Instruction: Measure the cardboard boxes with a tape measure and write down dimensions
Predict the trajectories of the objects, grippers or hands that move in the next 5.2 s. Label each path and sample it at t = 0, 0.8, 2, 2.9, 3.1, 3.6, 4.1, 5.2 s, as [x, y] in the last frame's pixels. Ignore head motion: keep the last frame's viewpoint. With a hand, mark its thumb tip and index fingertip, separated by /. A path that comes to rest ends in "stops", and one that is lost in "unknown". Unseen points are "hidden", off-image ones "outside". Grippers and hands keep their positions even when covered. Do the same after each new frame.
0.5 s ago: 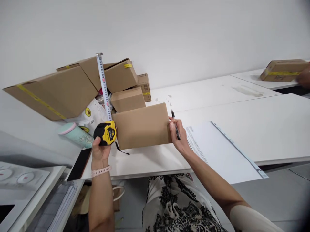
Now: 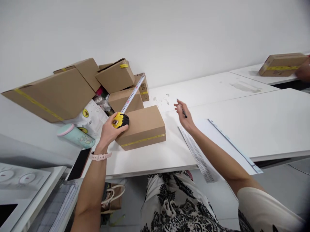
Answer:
plain cardboard box with yellow tape: [141, 128] [134, 130] stops
black pen: [183, 111] [208, 121] stops
left hand: [128, 126]/[119, 114] [198, 147]/[195, 136] stops
right hand: [178, 107]/[176, 103] [192, 123]/[194, 125] [191, 126]/[196, 127] stops

